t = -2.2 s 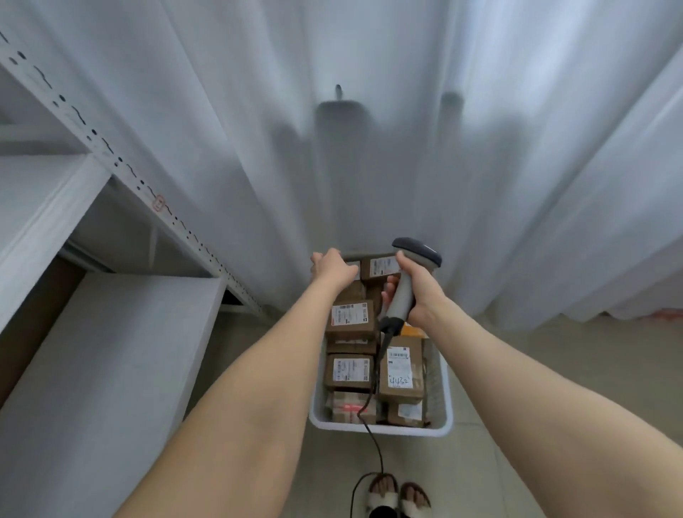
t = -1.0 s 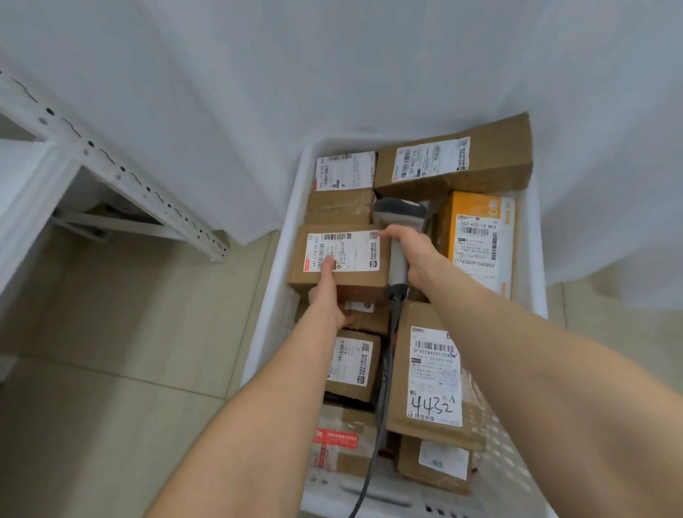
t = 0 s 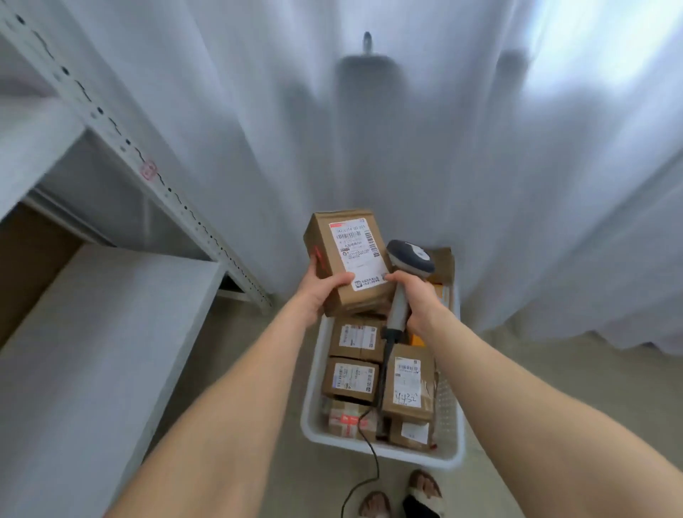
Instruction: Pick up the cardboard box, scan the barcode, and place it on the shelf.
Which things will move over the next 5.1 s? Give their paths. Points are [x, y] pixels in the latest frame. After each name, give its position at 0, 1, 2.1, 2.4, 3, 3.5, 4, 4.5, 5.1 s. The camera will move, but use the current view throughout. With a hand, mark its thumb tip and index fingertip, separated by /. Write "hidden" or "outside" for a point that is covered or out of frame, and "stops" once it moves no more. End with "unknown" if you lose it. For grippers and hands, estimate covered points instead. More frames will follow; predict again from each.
gray handheld barcode scanner: [403, 284] [417, 245] hidden hidden outside outside outside outside [461, 303]
brown box with red-marked label: [349, 260] [262, 236] outside outside outside outside outside outside outside
left hand: [355, 277]/[331, 254] [242, 288]/[196, 234] outside unknown
right hand: [379, 278]/[393, 277] [325, 248]/[342, 255] unknown

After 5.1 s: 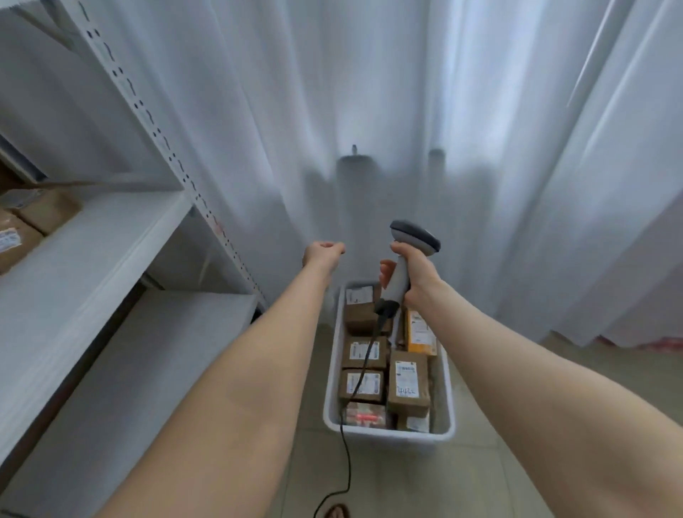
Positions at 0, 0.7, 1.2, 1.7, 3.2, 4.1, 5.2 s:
gray handheld barcode scanner: [403, 265] [453, 323] [432, 374] [426, 370] [429, 212] [380, 201] [219, 215]
brown box marked 4432: [409, 382] [409, 382] [408, 378] [401, 370] [377, 208] [328, 216] [137, 232]
left hand: [344, 249]/[338, 248] [409, 301]/[400, 300] [404, 362]/[388, 365] [393, 366]/[390, 371] [368, 224]/[340, 219] [316, 228]/[294, 228] [121, 240]/[127, 254]
right hand: [385, 250]/[384, 258] [441, 309]/[439, 317] [421, 364]/[424, 366] [412, 364]/[414, 366] [405, 202]/[405, 204] [353, 198]/[355, 200] [189, 217]/[204, 213]

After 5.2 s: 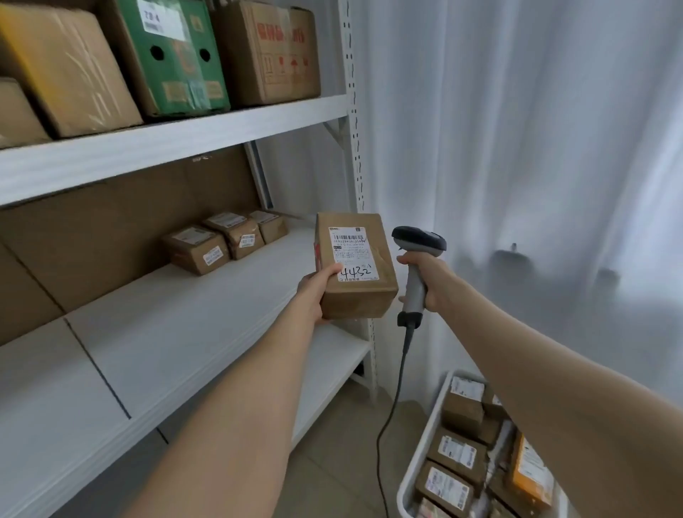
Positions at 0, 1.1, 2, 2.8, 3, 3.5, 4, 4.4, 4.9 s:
gray handheld barcode scanner: [416, 270] [207, 253] [211, 254] [313, 253] [377, 277] [550, 385] [586, 404] [569, 397] [574, 413]
brown box marked 4432: [354, 264] [153, 272] [168, 277] stops
left hand: [346, 266]/[338, 275] [128, 256]/[125, 280] [139, 267]/[136, 276] [266, 244]/[256, 245] [330, 259]/[322, 261] [477, 341]/[471, 337] [524, 365]/[515, 360] [522, 375]/[513, 372] [541, 412]/[539, 415]
right hand: [396, 265]/[406, 266] [186, 246]/[203, 249] [194, 248]/[209, 249] [299, 245]/[299, 246] [363, 267]/[363, 266] [533, 367]/[531, 369] [572, 387]/[571, 391] [557, 385]/[561, 389] [562, 401]/[567, 407]

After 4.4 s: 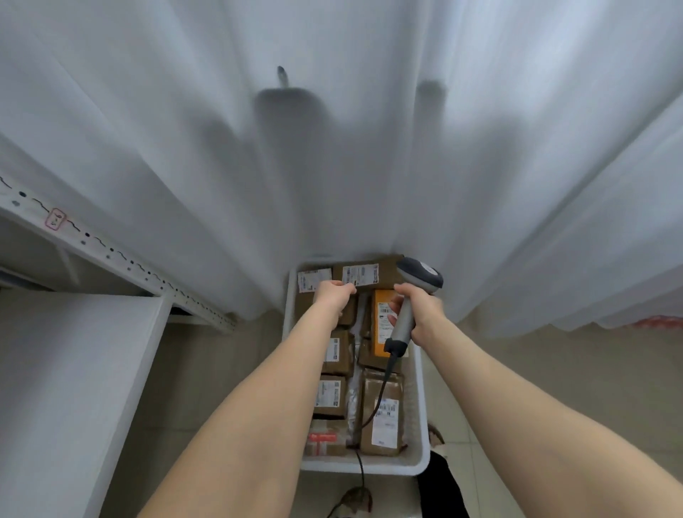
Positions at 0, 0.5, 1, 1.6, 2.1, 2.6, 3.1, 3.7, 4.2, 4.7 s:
gray handheld barcode scanner: [409, 301] [416, 277] [403, 267] [393, 308] [373, 302] [381, 341] outside hidden hidden hidden
long narrow brown box: [368, 274] [368, 274] [370, 277] [356, 297] [311, 262] [291, 304] [322, 406] [272, 452] [179, 457] [13, 450]
left hand: [352, 290]/[343, 284] [387, 289]/[386, 291] [388, 283]/[387, 288] [365, 304]/[353, 313] [320, 295]/[313, 297] [297, 384]/[274, 355] outside/[284, 486] outside outside outside
right hand: [393, 290]/[398, 293] [404, 271]/[410, 272] [392, 270]/[395, 264] [381, 307]/[385, 303] [350, 303]/[359, 294] [344, 335]/[348, 326] outside unknown

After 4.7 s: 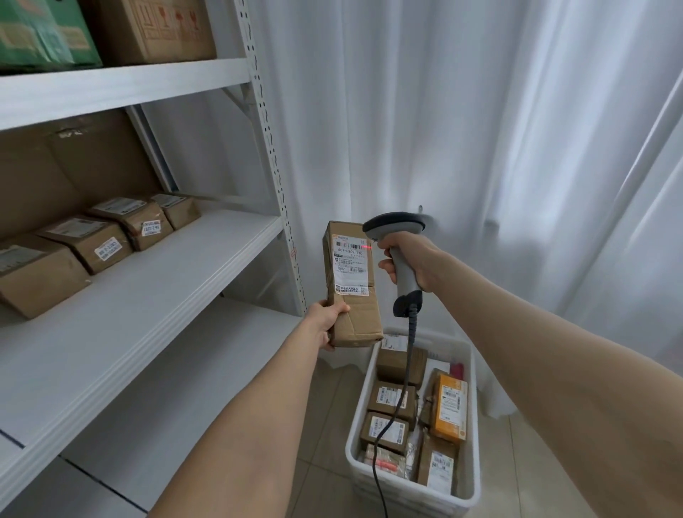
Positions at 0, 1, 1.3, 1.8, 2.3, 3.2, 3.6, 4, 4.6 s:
gray handheld barcode scanner: [401, 257] [270, 253] [156, 274] [64, 276] [69, 269] [96, 264] [232, 268] [389, 310] [439, 307]
long narrow brown box: [352, 283] [196, 257] [95, 282] [6, 326] [34, 319] [3, 321] [3, 321] [3, 321] hidden
left hand: [351, 308]/[340, 306] [191, 260]/[192, 279] [67, 282]/[67, 304] outside outside outside [182, 257]/[170, 254] [339, 290]/[324, 281] [397, 293]/[382, 289]
right hand: [379, 250]/[386, 251] [240, 253]/[250, 251] [116, 278]/[136, 274] [25, 277]/[52, 275] [36, 266]/[57, 270] [68, 260]/[80, 265] [210, 260]/[216, 264] [374, 298]/[376, 301] [427, 297]/[428, 303]

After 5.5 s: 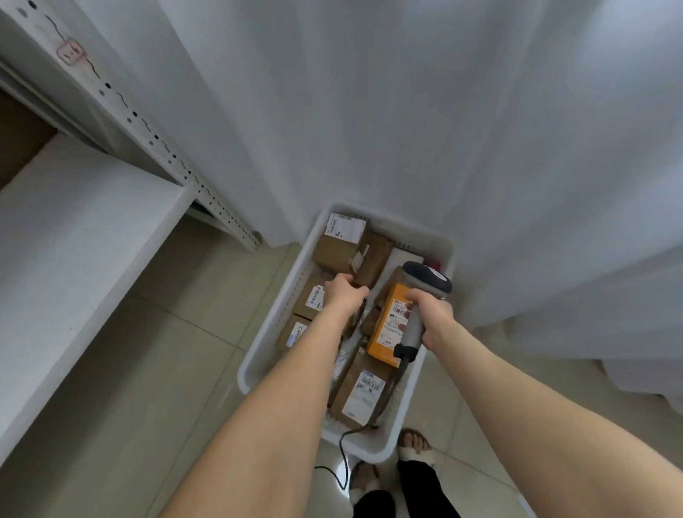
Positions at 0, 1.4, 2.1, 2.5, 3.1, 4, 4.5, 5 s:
gray handheld barcode scanner: [418, 307] [394, 317] [352, 281] [302, 204] outside hidden hidden hidden
orange and white box: [392, 325] [383, 317] [315, 280] [249, 207] outside hidden hidden hidden
left hand: [367, 288]/[351, 276] [377, 327]/[376, 320] [294, 308]/[284, 291] [205, 239]/[174, 218] outside unknown
right hand: [399, 297]/[411, 297] [380, 310]/[392, 311] [331, 271]/[340, 271] [262, 195]/[284, 194] unknown

